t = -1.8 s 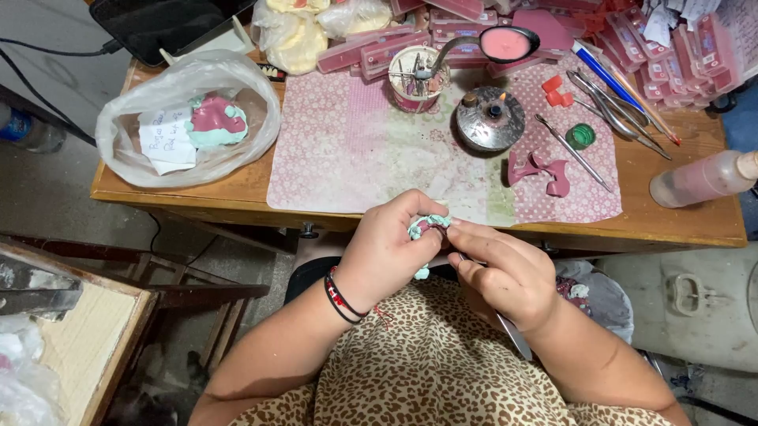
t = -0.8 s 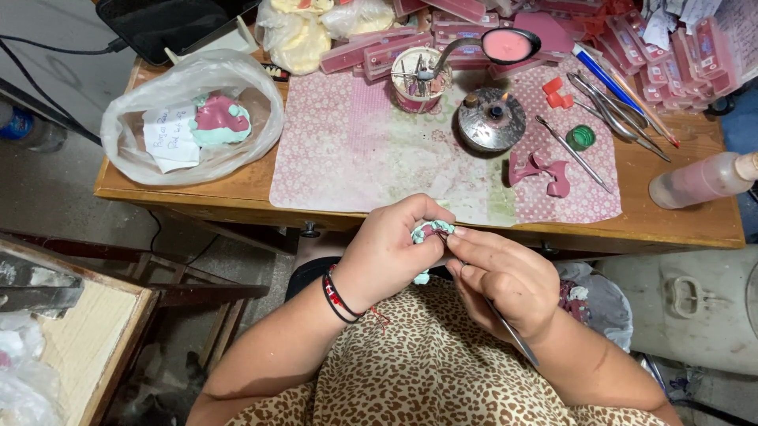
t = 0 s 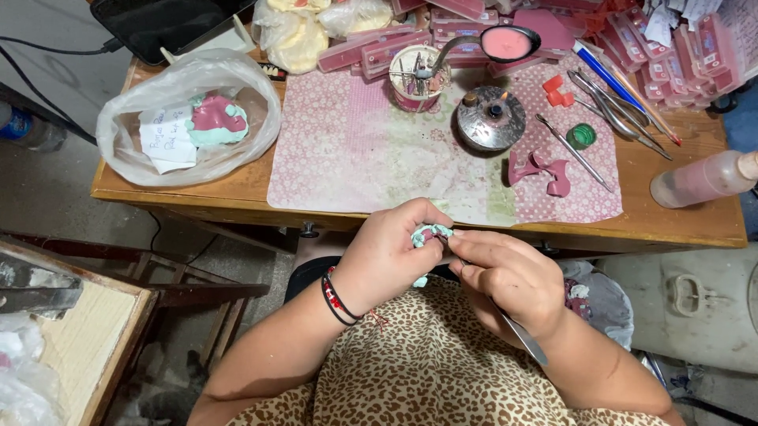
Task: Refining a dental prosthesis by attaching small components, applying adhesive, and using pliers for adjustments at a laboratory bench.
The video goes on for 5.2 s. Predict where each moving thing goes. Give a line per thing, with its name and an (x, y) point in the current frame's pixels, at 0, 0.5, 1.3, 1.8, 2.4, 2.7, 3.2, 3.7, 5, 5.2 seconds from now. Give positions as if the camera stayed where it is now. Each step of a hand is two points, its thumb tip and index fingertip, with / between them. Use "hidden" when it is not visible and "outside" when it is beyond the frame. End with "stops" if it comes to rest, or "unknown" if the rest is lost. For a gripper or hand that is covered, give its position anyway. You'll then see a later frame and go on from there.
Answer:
mint-green dental cast with pink wax: (430, 235) (429, 239) (426, 241) (428, 242) (431, 235) (431, 233) (438, 235) (435, 233) (378, 147) (382, 146)
flat-handled metal scalpel: (505, 315) (507, 310) (507, 313) (506, 318) (483, 286) (480, 284) (524, 271) (691, 333) (579, 222) (609, 240)
piece of pink sheet wax: (539, 173) (539, 173) (539, 173) (539, 173) (539, 173) (539, 173) (539, 173) (539, 173) (554, 166) (572, 165)
left hand: (434, 247)/(447, 228) (436, 245)/(453, 228) (433, 250)/(448, 233) (434, 251)/(450, 234) (438, 245)/(451, 226) (439, 243)/(450, 222) (437, 237)/(447, 219) (446, 240)/(443, 222) (379, 156)/(377, 128) (376, 156)/(380, 122)
right hand: (454, 263)/(463, 278) (447, 269)/(466, 279) (449, 268)/(465, 284) (448, 265)/(464, 281) (450, 243)/(462, 260) (444, 237)/(464, 267) (481, 219)/(517, 245) (686, 289)/(716, 298) (566, 175)/(591, 191) (579, 183)/(613, 213)

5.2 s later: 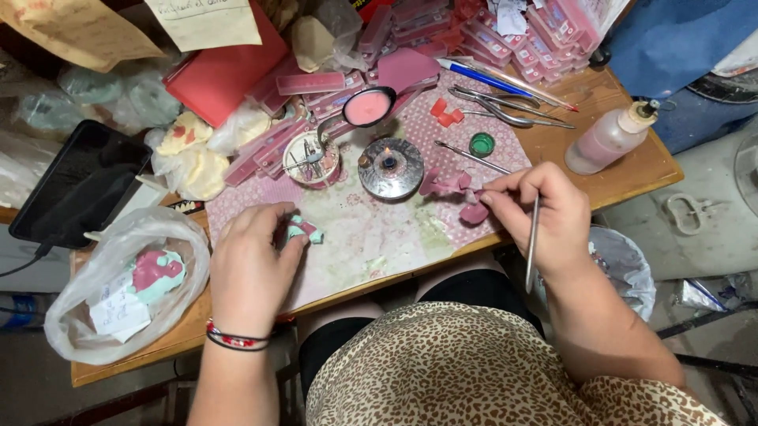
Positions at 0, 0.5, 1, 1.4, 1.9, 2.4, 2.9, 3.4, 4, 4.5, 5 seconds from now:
flat-handled metal scalpel: (533, 234) (513, 268) (536, 260) (537, 304) (562, 300) (634, 283) (538, 316) (516, 291) (476, 326) (479, 314) (504, 285)
piece of pink sheet wax: (457, 191) (430, 242) (432, 255) (459, 277) (477, 337) (481, 304) (450, 289) (408, 280) (385, 291) (387, 273) (393, 275)
left hand: (301, 240)/(290, 209) (422, 244)/(421, 232) (425, 262)/(431, 256) (462, 279)/(465, 273) (488, 321)/(471, 320) (471, 300)/(486, 272) (443, 291)/(438, 273) (406, 270)/(411, 270) (406, 286)/(396, 265) (389, 278)/(393, 273) (391, 276)/(393, 271)
right hand: (486, 191)/(525, 209) (451, 245)/(492, 256) (466, 239)/(506, 239) (476, 279)/(521, 272) (490, 292)/(526, 277) (665, 297)/(657, 280) (469, 291)/(522, 289) (434, 285)/(478, 267) (429, 286)/(465, 297) (429, 282)/(478, 307) (426, 270)/(468, 255)

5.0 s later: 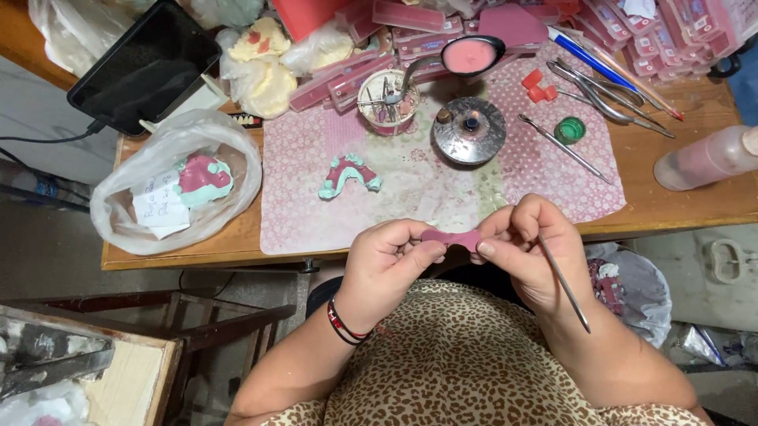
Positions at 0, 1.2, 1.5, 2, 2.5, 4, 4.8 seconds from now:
flat-handled metal scalpel: (560, 278) (584, 234) (591, 234) (591, 240) (612, 200) (568, 229) (566, 225)
piece of pink sheet wax: (451, 239) (464, 135) (458, 122) (473, 126) (469, 122) (530, 192) (532, 193)
left hand: (442, 241)/(444, 237) (444, 154)/(435, 156) (443, 140)/(427, 150) (459, 146)/(446, 153) (455, 143)/(441, 151) (529, 208)/(530, 205) (532, 204)/(527, 201)
right hand: (479, 244)/(528, 239) (533, 184)/(568, 210) (536, 187)/(573, 213) (536, 191)/(574, 216) (640, 185)/(585, 170) (538, 249)/(545, 229) (543, 207)/(555, 218)

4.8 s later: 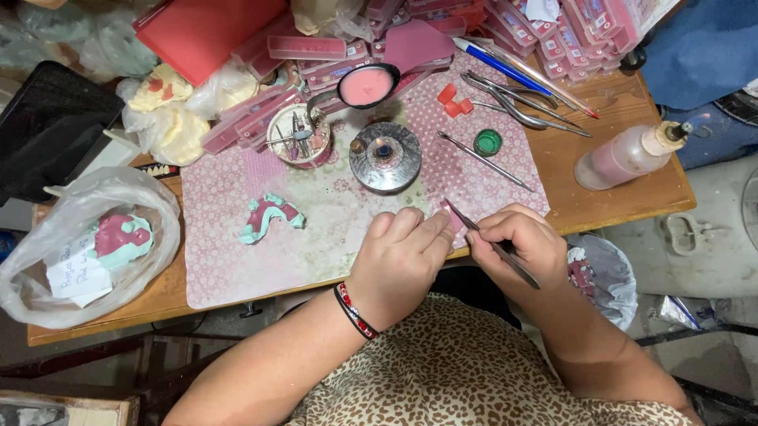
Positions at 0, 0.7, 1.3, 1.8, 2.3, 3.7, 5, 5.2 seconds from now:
flat-handled metal scalpel: (493, 245) (494, 243) (495, 244) (501, 253) (507, 271) (479, 174) (515, 192) (515, 192)
piece of pink sheet wax: (452, 219) (452, 218) (451, 218) (452, 215) (457, 218) (413, 265) (680, 323) (660, 331)
left hand: (453, 231)/(449, 227) (452, 230)/(449, 229) (450, 228)/(449, 229) (446, 233)/(452, 229) (448, 235)/(451, 232) (406, 289)/(412, 285) (674, 351)/(692, 303) (670, 351)/(665, 332)
right hand: (469, 229)/(482, 239) (474, 229)/(482, 240) (472, 231)/(483, 242) (476, 239)/(491, 252) (485, 255)/(497, 271) (484, 191)/(476, 190) (738, 338)/(745, 339) (667, 337)/(666, 332)

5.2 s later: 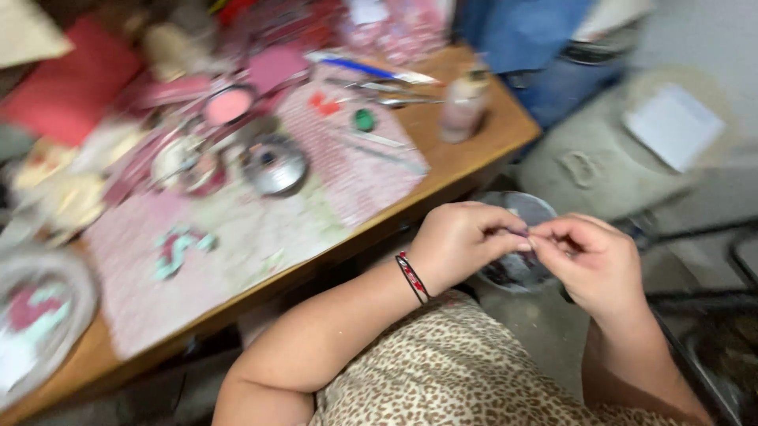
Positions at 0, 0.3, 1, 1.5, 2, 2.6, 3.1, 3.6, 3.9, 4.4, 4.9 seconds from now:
mint-green dental cast with pink wax: (180, 248) (180, 248) (180, 248) (214, 252) (202, 248) (202, 248) (202, 248) (241, 240) (248, 235) stops
piece of pink sheet wax: (525, 235) (398, 257) (293, 185) (281, 155) (258, 205) (267, 156) (253, 226) (265, 232) (268, 231) stops
left hand: (529, 245)/(525, 233) (391, 265)/(373, 266) (168, 280)/(162, 282) (233, 279)/(189, 241) (246, 229)/(217, 202) (246, 161)/(241, 170) (229, 227)/(227, 235) (248, 243)/(251, 218) (266, 236)/(259, 230) stops
right hand: (536, 240)/(533, 236) (413, 256)/(414, 253) (303, 178)/(306, 179) (303, 158)/(301, 155) (271, 200)/(275, 202) (303, 163)/(305, 162) (270, 219)/(275, 218) (278, 232)/(287, 234) (279, 230)/(290, 235) (283, 230)/(287, 221) (280, 232)/(294, 233)

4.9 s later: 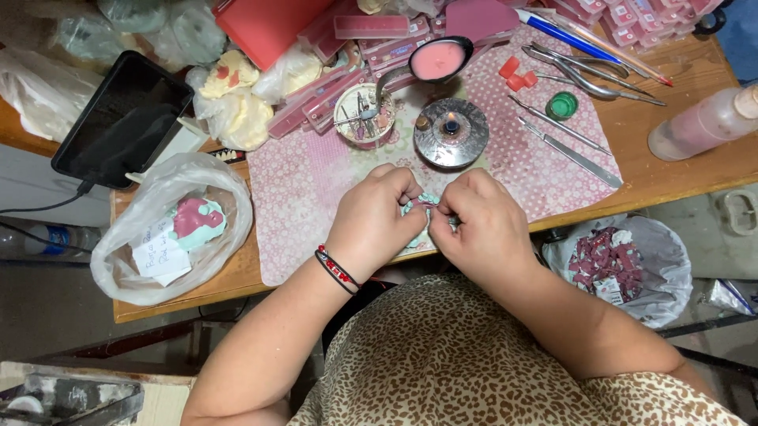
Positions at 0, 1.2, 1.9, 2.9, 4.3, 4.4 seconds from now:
mint-green dental cast with pink wax: (423, 211) (425, 212) (429, 209) (464, 240) (419, 201) (418, 197)
plastic squeeze-bottle alcohol torch: (703, 124) (703, 124) (703, 124) (703, 124) (507, 219) (477, 227)
left hand: (419, 209)/(412, 200) (400, 222)/(412, 195) (413, 211)/(409, 201) (458, 280)/(437, 183) (421, 208)/(371, 175) (420, 202)/(374, 169)
right hand: (434, 209)/(450, 215) (430, 206)/(440, 202) (432, 207)/(437, 198) (462, 219)/(452, 198) (486, 269)/(506, 191) (449, 274)/(474, 200)

